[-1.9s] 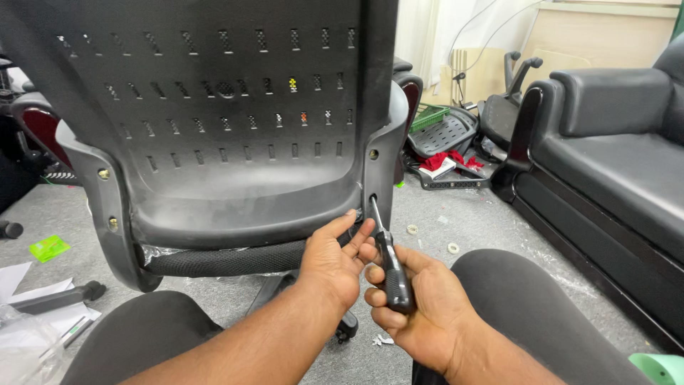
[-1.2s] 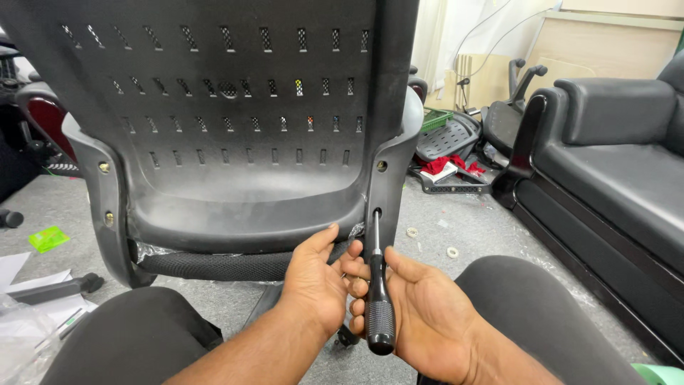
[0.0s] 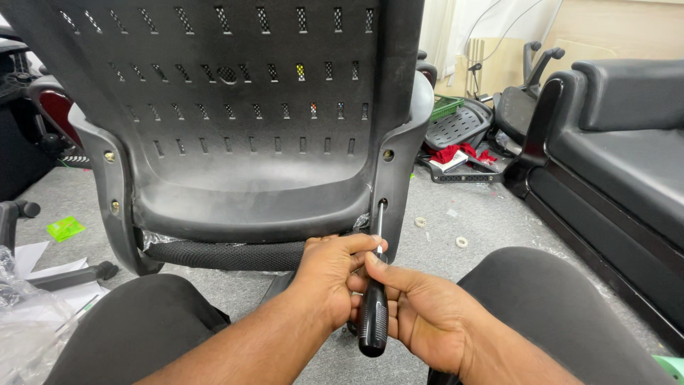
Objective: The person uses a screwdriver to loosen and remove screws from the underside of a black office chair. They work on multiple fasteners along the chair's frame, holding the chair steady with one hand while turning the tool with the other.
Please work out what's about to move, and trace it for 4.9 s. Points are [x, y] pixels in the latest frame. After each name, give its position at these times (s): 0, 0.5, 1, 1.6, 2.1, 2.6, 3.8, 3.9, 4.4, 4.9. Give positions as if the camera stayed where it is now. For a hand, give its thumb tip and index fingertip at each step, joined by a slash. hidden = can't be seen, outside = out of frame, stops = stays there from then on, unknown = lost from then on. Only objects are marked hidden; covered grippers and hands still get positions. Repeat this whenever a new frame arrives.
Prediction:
black-handled screwdriver: [375, 291] [366, 287] [367, 298] [368, 302] [366, 301] [365, 299] [370, 301] [371, 302] [362, 306] [366, 307]
left hand: [375, 236]/[376, 242] [367, 231]/[366, 234] [348, 226]/[340, 232] [346, 227]/[331, 233] [370, 236]/[363, 242] [367, 232]/[363, 239] [346, 225]/[326, 233] [347, 227]/[324, 234] [367, 238]/[331, 241] [348, 227]/[337, 238]
right hand: [376, 259]/[359, 274] [378, 266]/[357, 269] [374, 265]/[357, 278] [372, 267]/[364, 274] [368, 265]/[364, 274] [373, 266]/[356, 289] [373, 270]/[361, 282] [373, 270]/[365, 282] [367, 264]/[350, 287] [377, 281]/[364, 294]

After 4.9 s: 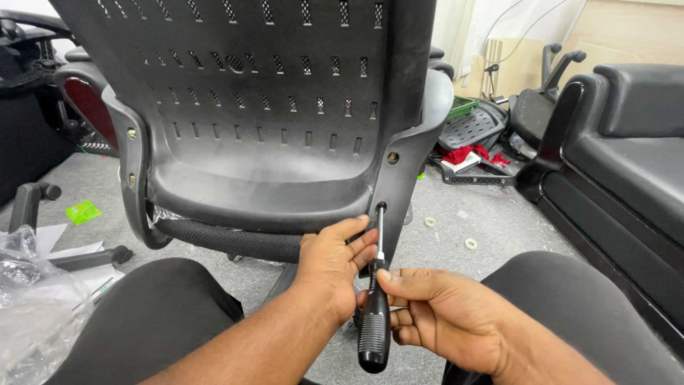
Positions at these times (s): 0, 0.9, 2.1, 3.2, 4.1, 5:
black-handled screwdriver: [376, 299] [394, 283] [410, 278] [414, 232] [421, 203] [421, 201]
left hand: [361, 220]/[348, 231] [354, 213]/[354, 225] [362, 210]/[349, 218] [363, 206]/[364, 212] [348, 193]/[363, 222] [341, 196]/[377, 215]
right hand: [388, 274]/[375, 286] [408, 247]/[371, 257] [411, 230]/[386, 240] [414, 213]/[415, 197] [427, 175]/[397, 173] [423, 171]/[415, 182]

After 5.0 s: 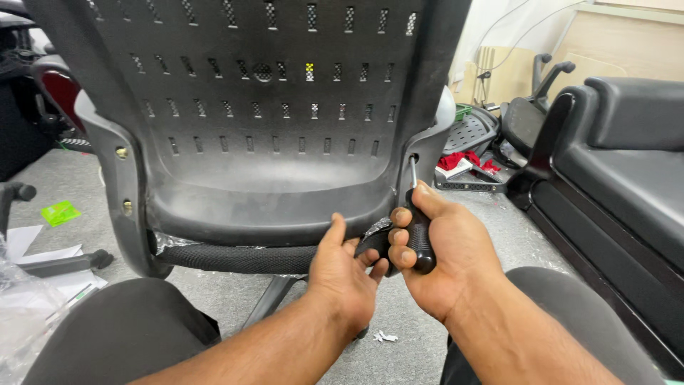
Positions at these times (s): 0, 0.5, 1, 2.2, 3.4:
black-handled screwdriver: [418, 219] [442, 213] [433, 214] [456, 213] [448, 208]
right hand: [421, 189]/[412, 200] [471, 208]/[440, 207] [437, 201]/[432, 207] [491, 200]/[463, 201] [464, 203]/[455, 219]

